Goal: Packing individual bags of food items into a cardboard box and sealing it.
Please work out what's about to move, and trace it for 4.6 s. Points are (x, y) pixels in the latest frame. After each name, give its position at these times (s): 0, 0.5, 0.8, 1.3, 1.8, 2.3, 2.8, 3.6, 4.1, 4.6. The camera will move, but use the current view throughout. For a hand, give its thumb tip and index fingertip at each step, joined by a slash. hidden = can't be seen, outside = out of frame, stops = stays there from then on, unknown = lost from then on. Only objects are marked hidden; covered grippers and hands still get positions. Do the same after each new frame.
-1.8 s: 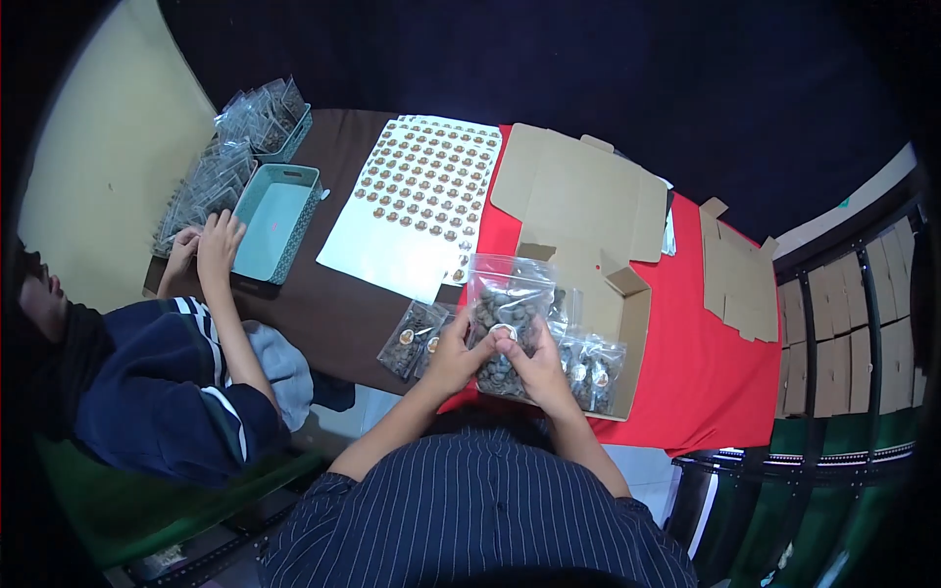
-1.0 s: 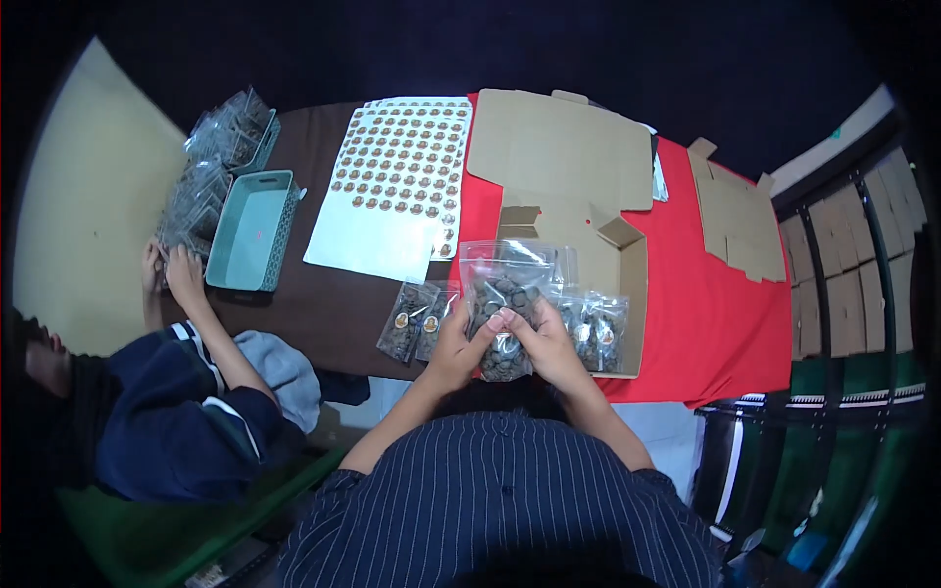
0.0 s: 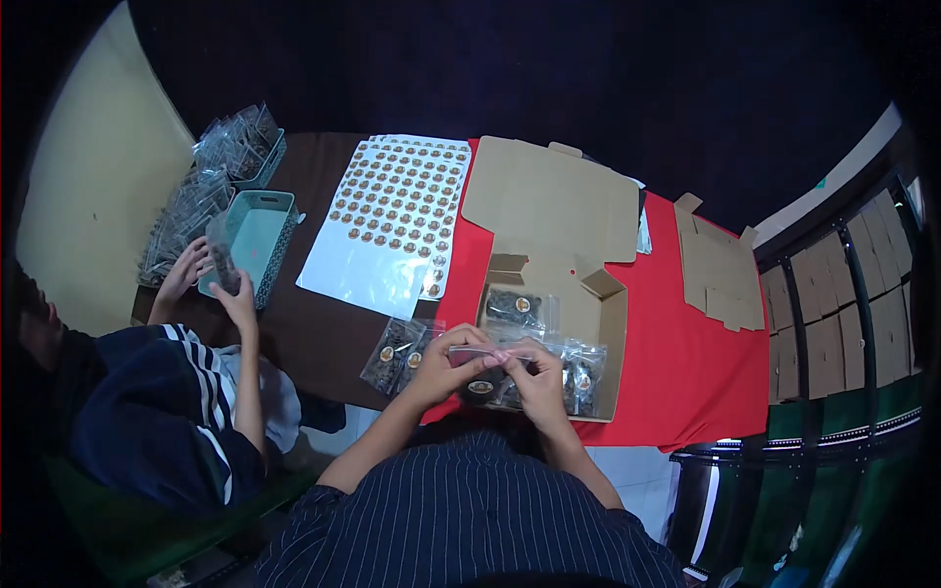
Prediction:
clear zip bag of dark snacks with round sticker: (482, 376) (470, 379) (460, 384) (496, 342) (509, 369) (500, 379) (483, 384) (471, 372) (465, 370) (486, 358)
left hand: (493, 365)/(491, 356) (470, 344)/(477, 347) (465, 334)/(471, 348) (458, 331)/(462, 312) (504, 374)/(512, 352) (489, 355)/(503, 349) (479, 345)/(483, 347) (456, 330)/(467, 337) (445, 320)/(458, 337) (454, 322)/(449, 302)
right hand: (502, 357)/(499, 356) (490, 372)/(487, 364) (487, 375)/(486, 366) (514, 359)/(513, 348) (516, 350)/(530, 337) (511, 355)/(505, 345) (512, 359)/(491, 357) (505, 364)/(481, 356) (489, 377)/(474, 368) (527, 350)/(510, 340)

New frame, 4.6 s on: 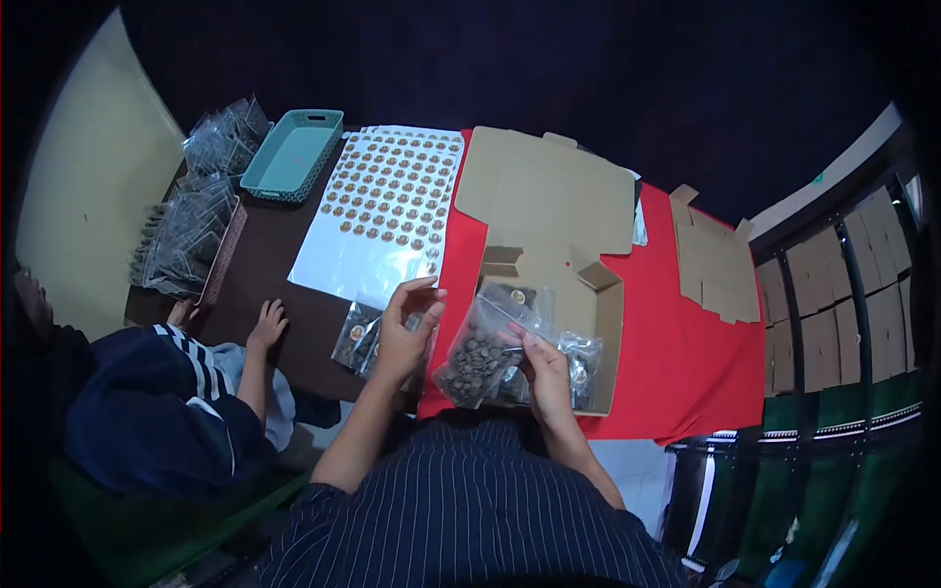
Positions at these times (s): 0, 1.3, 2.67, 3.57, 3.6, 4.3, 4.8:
clear zip bag of dark snacks with round sticker: (481, 353) (563, 306) stops
clear zip bag of dark snacks with round sticker: (409, 355) (409, 355) (414, 354) (447, 323) (451, 323) (476, 293) (489, 326)
left hand: (448, 316)/(443, 296) (510, 330)/(517, 303) (384, 356)/(361, 338) (451, 351)/(439, 329) (453, 351)/(441, 327) (476, 339)/(449, 285) (482, 328)/(480, 302)
right hand: (523, 344)/(505, 333) (592, 297)/(606, 285) (417, 375)/(412, 362) (468, 348)/(464, 336) (469, 347)/(465, 336) (490, 319)/(495, 301) (493, 334)/(497, 313)

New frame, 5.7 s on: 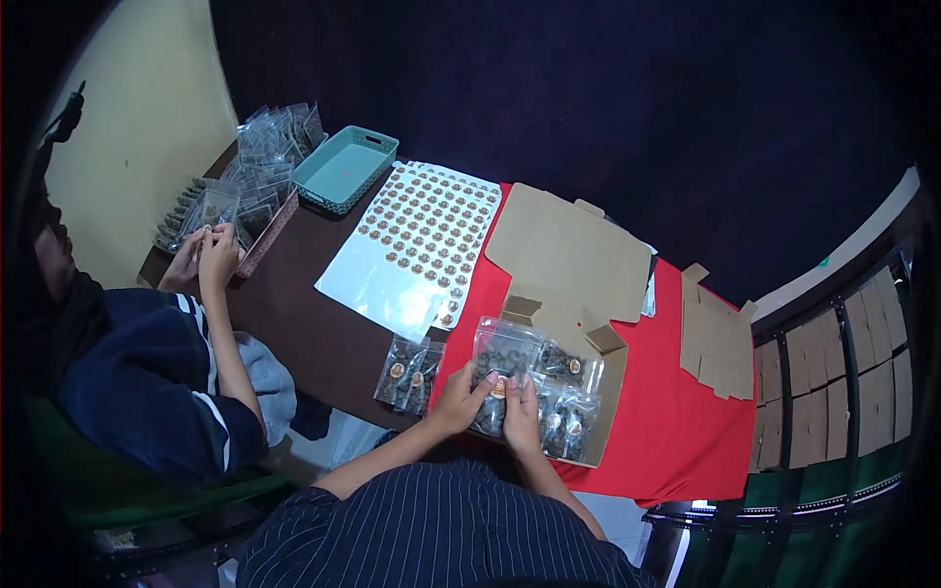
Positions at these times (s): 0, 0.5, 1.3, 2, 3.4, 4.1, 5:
clear zip bag of dark snacks with round sticker: (501, 378) (510, 400) (453, 397) (511, 386) (531, 417) (580, 402) (586, 420)
left hand: (495, 378)/(494, 365) (503, 399)/(508, 366) (454, 368)/(446, 319) (519, 407)/(515, 361) (510, 394)/(516, 394) (581, 399)/(571, 370) (583, 419)/(577, 384)
right hand: (511, 380)/(505, 371) (534, 377)/(533, 376) (490, 405)/(480, 390) (520, 386)/(526, 355) (555, 412)/(538, 407) (587, 392)/(581, 379) (612, 383)/(600, 384)

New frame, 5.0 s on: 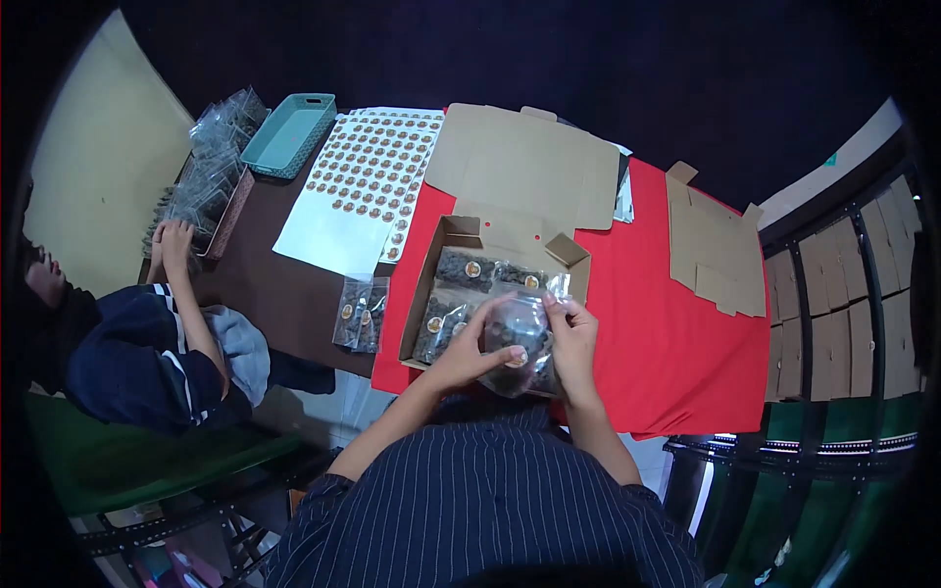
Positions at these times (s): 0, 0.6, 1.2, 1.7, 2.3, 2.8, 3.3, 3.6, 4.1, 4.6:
clear zip bag of dark snacks with round sticker: (516, 344) (490, 326) (508, 316) (513, 316) (461, 328) (457, 327) (428, 312) hidden hidden hidden
left hand: (515, 343)/(511, 303) (486, 328)/(485, 311) (510, 334)/(491, 291) (473, 331)/(473, 299) (453, 351)/(443, 320) (447, 337)/(448, 313) (351, 332)/(345, 318) (375, 351)/(363, 321) (365, 347)/(354, 317) (378, 360)/(366, 323)
right hand: (549, 298)/(539, 301) (494, 336)/(494, 324) (525, 317)/(516, 303) (529, 313)/(519, 310) (469, 340)/(481, 325) (476, 349)/(488, 333) (412, 340)/(427, 341) (385, 326)/(379, 305) (377, 313)/(385, 297) (376, 314)/(380, 299)

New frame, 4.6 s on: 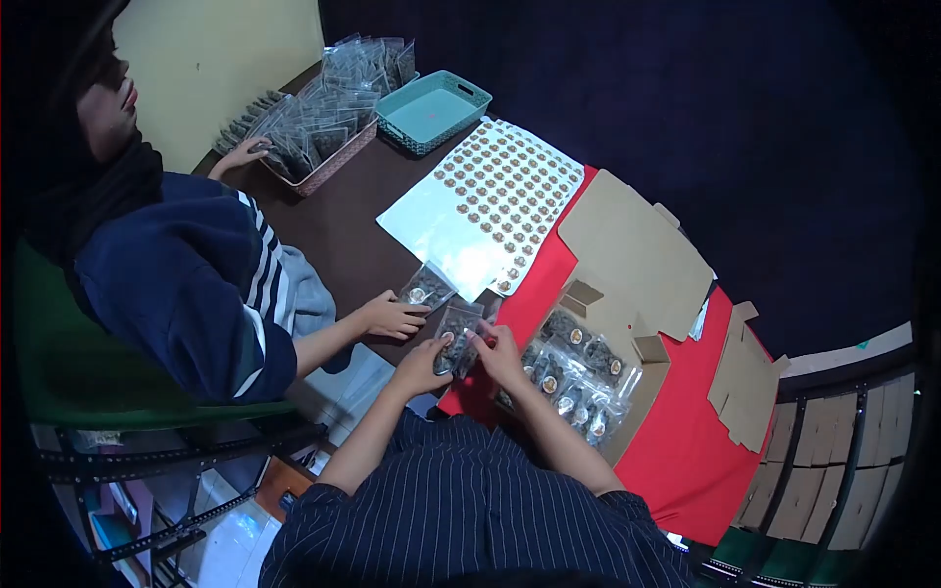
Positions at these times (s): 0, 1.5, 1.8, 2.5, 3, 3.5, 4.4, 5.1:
clear zip bag of dark snacks with round sticker: (457, 341) (565, 387) (574, 389) (588, 403) (584, 407) (593, 417) (568, 406) (625, 413)
left hand: (448, 378)/(449, 338) (561, 395)/(562, 376) (576, 392)/(576, 374) (589, 408)/(584, 387) (575, 401)/(577, 384) (601, 404)/(600, 394) (568, 363)/(568, 381) (627, 440)/(637, 398)
right hand: (473, 337)/(477, 323) (574, 401)/(566, 381) (581, 402)/(573, 386) (598, 419)/(606, 379) (608, 416)/(619, 375) (617, 413)/(611, 412) (578, 427)/(578, 416) (648, 420)/(644, 406)

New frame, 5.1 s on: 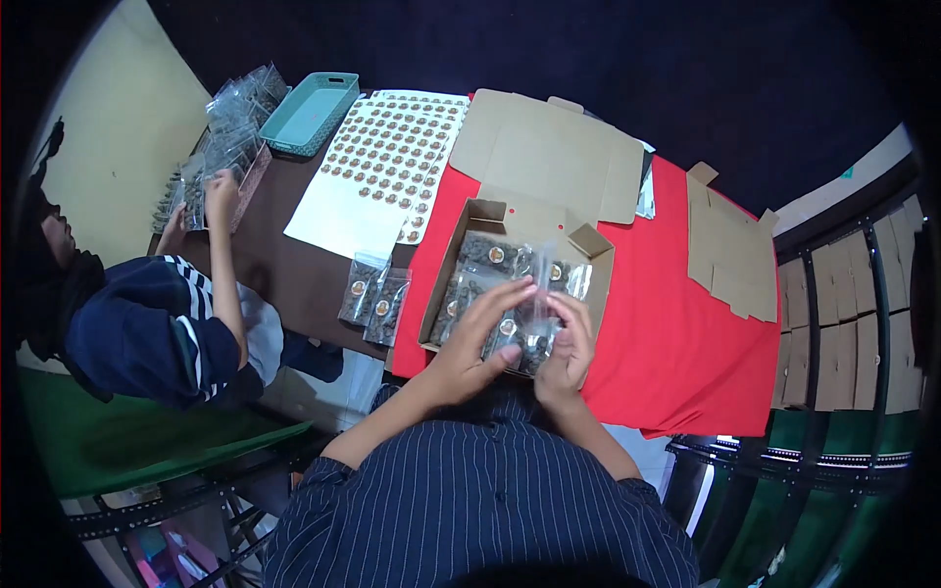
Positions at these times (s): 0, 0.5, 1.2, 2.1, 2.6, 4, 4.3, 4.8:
clear zip bag of dark snacks with round sticker: (526, 316) (519, 336) (532, 340) (510, 324) (507, 318) (509, 317) (509, 317) hidden
clear zip bag of dark snacks with round sticker: (384, 307) (384, 307) (384, 307) (384, 307) (384, 307) (380, 304) (389, 263) (464, 258)
left hand: (523, 346)/(527, 294) (516, 336)/(512, 328) (501, 303)/(510, 308) (469, 349)/(475, 308) (470, 350)/(471, 308) (370, 322)/(353, 297) (384, 334)/(371, 305) (422, 301)/(409, 271)
right hand: (553, 316)/(548, 301) (531, 325)/(531, 317) (577, 308)/(539, 308) (533, 323)/(554, 309) (506, 338)/(514, 316) (382, 323)/(374, 327) (414, 298)/(407, 293) (497, 308)/(500, 294)

